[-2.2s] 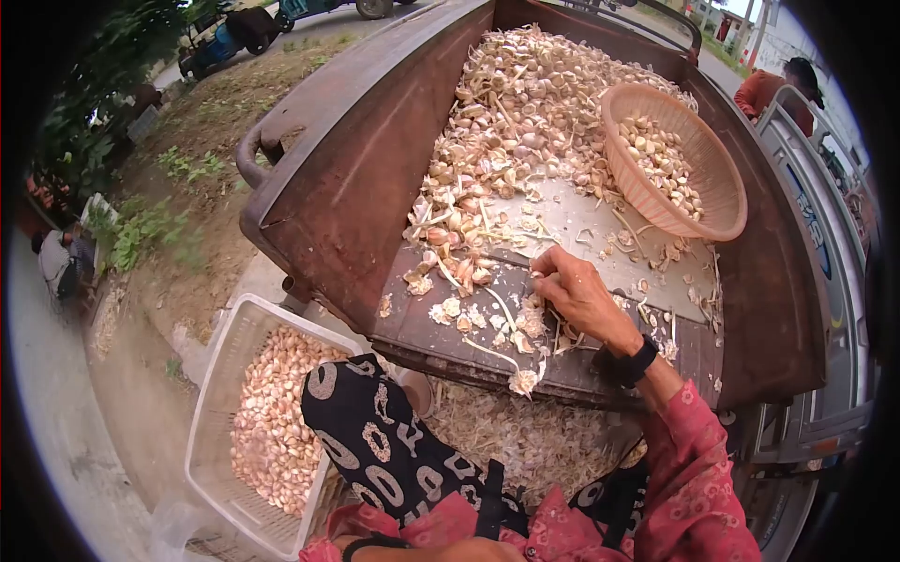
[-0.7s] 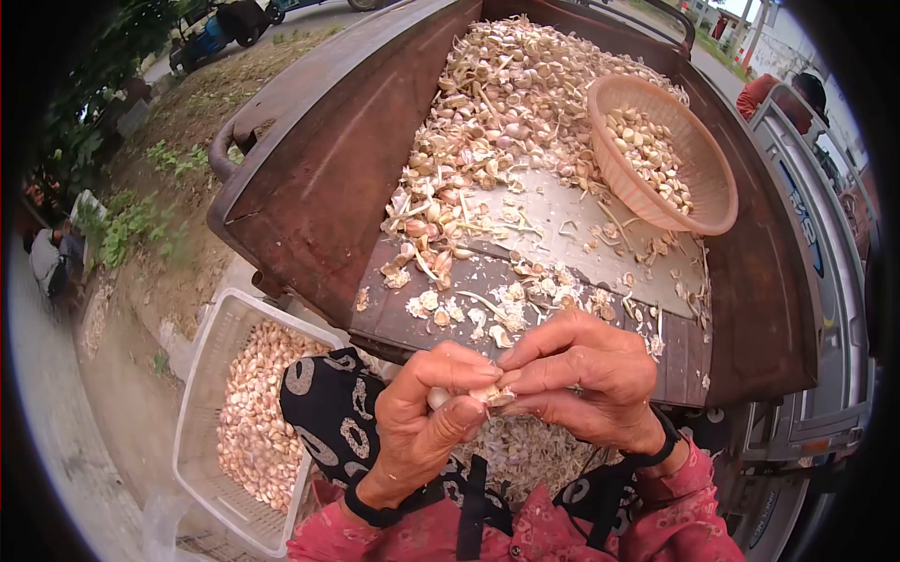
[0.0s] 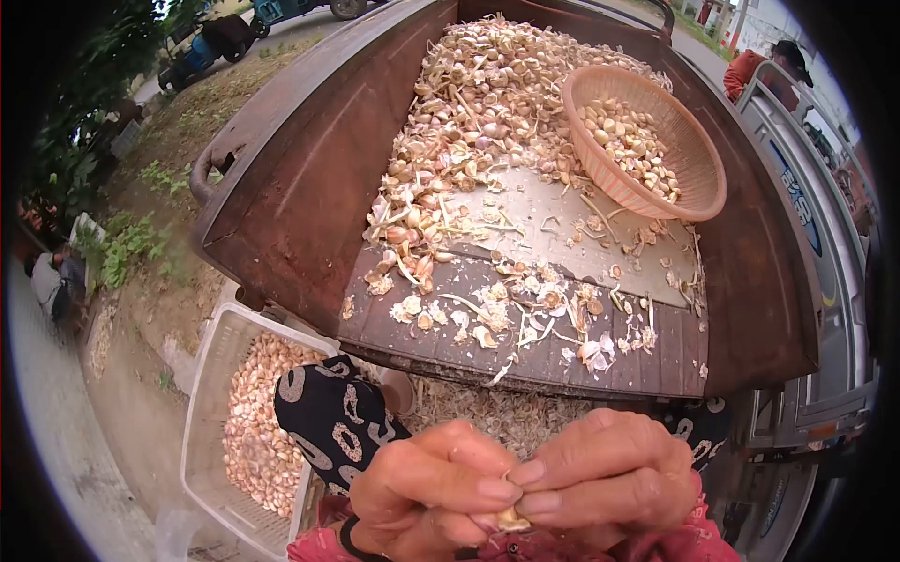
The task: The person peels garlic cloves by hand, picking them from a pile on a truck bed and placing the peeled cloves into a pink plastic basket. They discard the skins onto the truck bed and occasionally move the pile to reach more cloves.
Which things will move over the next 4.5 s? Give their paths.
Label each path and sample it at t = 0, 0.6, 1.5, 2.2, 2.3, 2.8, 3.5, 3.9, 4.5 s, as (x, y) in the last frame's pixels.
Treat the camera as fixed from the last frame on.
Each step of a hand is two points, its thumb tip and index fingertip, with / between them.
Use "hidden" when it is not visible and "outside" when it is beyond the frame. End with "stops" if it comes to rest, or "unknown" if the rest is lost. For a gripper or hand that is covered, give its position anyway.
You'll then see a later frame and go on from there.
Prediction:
garlic clove: (512, 517) (483, 322) (610, 161) hidden hidden hidden hidden hidden hidden
handful of garlic cloves: (440, 366) (460, 346) (427, 337) (399, 321) (398, 315) (390, 319) hidden hidden (231, 406)
pinkish garlic clove: hidden hidden hidden hidden (408, 261) (444, 273) (465, 395) (491, 537) hidden
left hand: (473, 531)/(472, 485) (455, 307)/(468, 321) (418, 302)/(432, 316) (381, 286)/(405, 286) (377, 285)/(399, 279) (408, 296)/(418, 286) outside outside/(460, 520) (212, 400)/(221, 392)
right hand: (527, 507)/(533, 499) (491, 332)/(484, 321) (585, 181)/(585, 160) (467, 232)/(476, 234) (423, 252)/(424, 243) (441, 287)/(439, 266) outside (492, 527)/(490, 520) (349, 317)/(329, 290)

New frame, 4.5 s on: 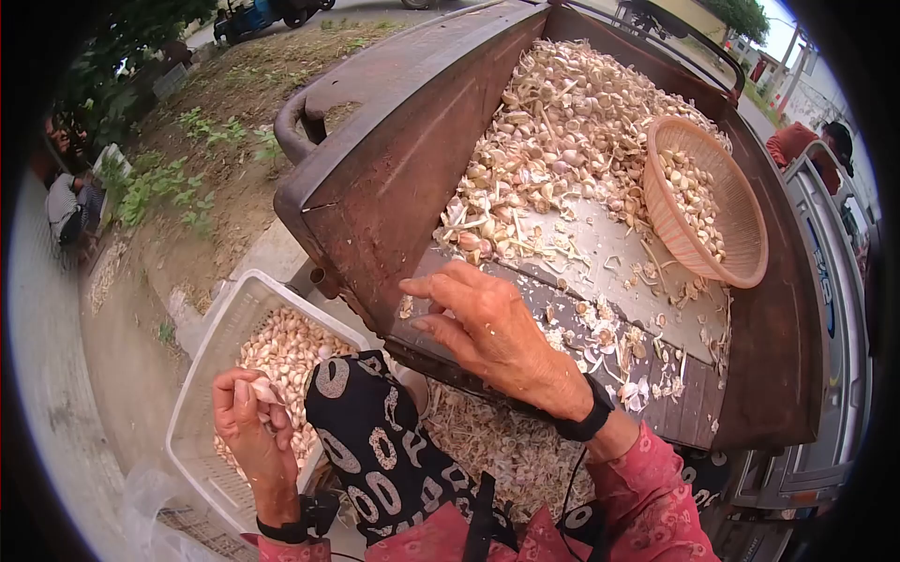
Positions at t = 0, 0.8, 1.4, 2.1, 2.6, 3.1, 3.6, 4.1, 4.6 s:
garlic clove: hidden (529, 357) (479, 341) (434, 326) (438, 334) (442, 334) hidden hidden hidden
pale garlic clove: hidden hidden hidden hidden hidden (617, 319) (734, 504) hidden hidden
heap of garlic skins and stems: (591, 340) (591, 340) (591, 340) (591, 340) (591, 340) (591, 340) (591, 340) (665, 380) (665, 401)
left hand: (244, 385)/(254, 376) (515, 358)/(514, 350) (448, 316)/(456, 304) (427, 298)/(440, 300) (429, 300)/(454, 300) (446, 295)/(462, 299) (477, 282)/(461, 271) (564, 343)/(564, 324) (574, 342)/(575, 318)
right hand: (434, 324)/(418, 291) (544, 361)/(528, 352) (544, 302)/(538, 282) (482, 282)/(480, 262) (478, 264)/(476, 253) (623, 331)/(618, 329) (734, 512)/(734, 509) (734, 486)/(746, 466) (630, 375)/(635, 322)

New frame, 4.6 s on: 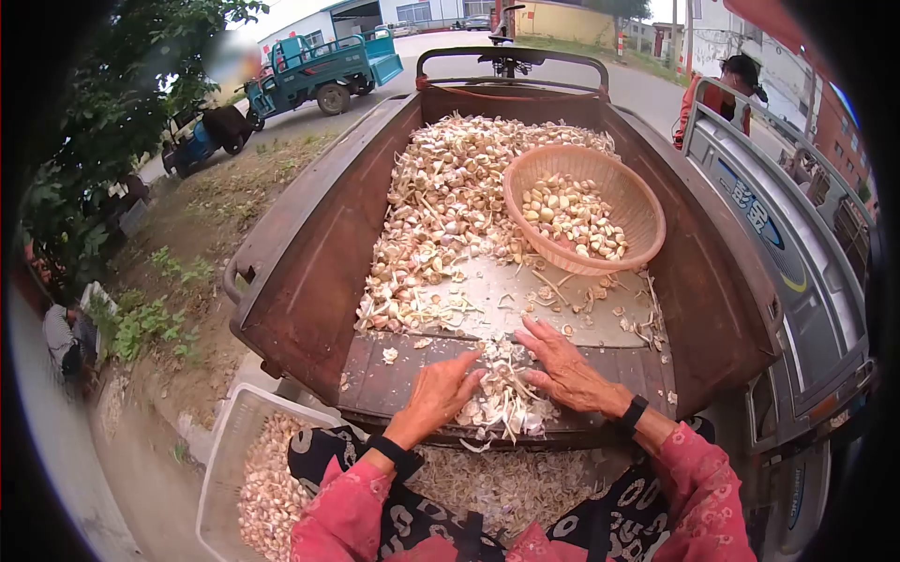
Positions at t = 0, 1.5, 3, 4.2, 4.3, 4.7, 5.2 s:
batch of unpeeled garlic: (419, 260) (435, 313) (482, 334) stops
left hand: (475, 374)/(472, 355) (428, 358)/(432, 352) (451, 378)/(449, 374) (478, 369)/(486, 346) (463, 361)/(471, 338) (451, 376)/(450, 364) (457, 382)/(459, 374)
right hand: (521, 384)/(519, 341) (448, 311)/(435, 285) (372, 297)/(364, 291) (727, 448)/(724, 442) (712, 458)/(714, 447) (568, 377)/(567, 362) (543, 355)/(541, 344)

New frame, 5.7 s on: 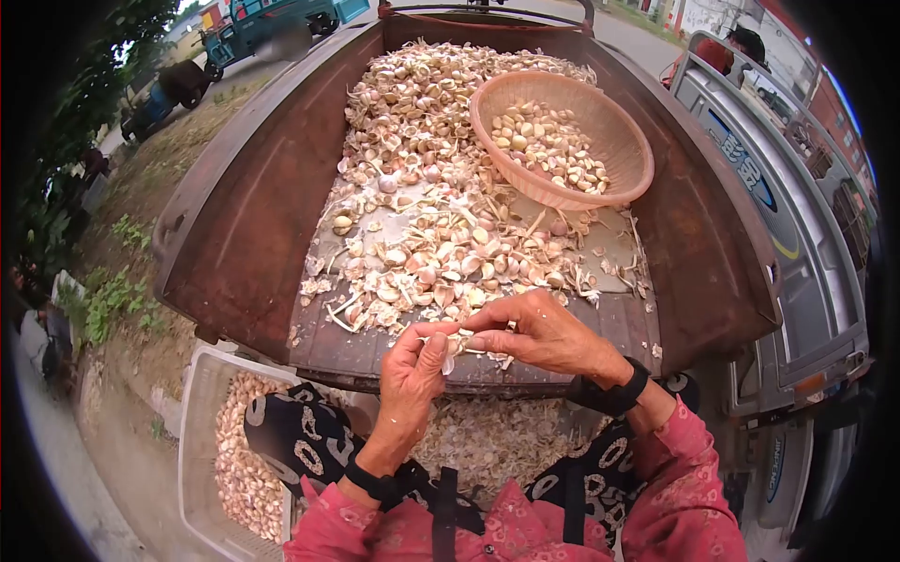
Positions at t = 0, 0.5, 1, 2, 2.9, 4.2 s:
garlic clove with loose skin: (453, 346) (433, 427) hidden hidden hidden hidden
yellowish garlic clove: hidden (475, 232) (499, 253) (580, 280) hidden hidden
left hand: (441, 334)/(455, 330) (425, 439)/(465, 406) outside (583, 263)/(575, 259) (428, 329)/(437, 321) outside
right hand: (478, 328)/(474, 313) (481, 236)/(484, 233) (506, 259)/(496, 249) (589, 287)/(574, 275) (483, 261)/(477, 251) (610, 555)/outside

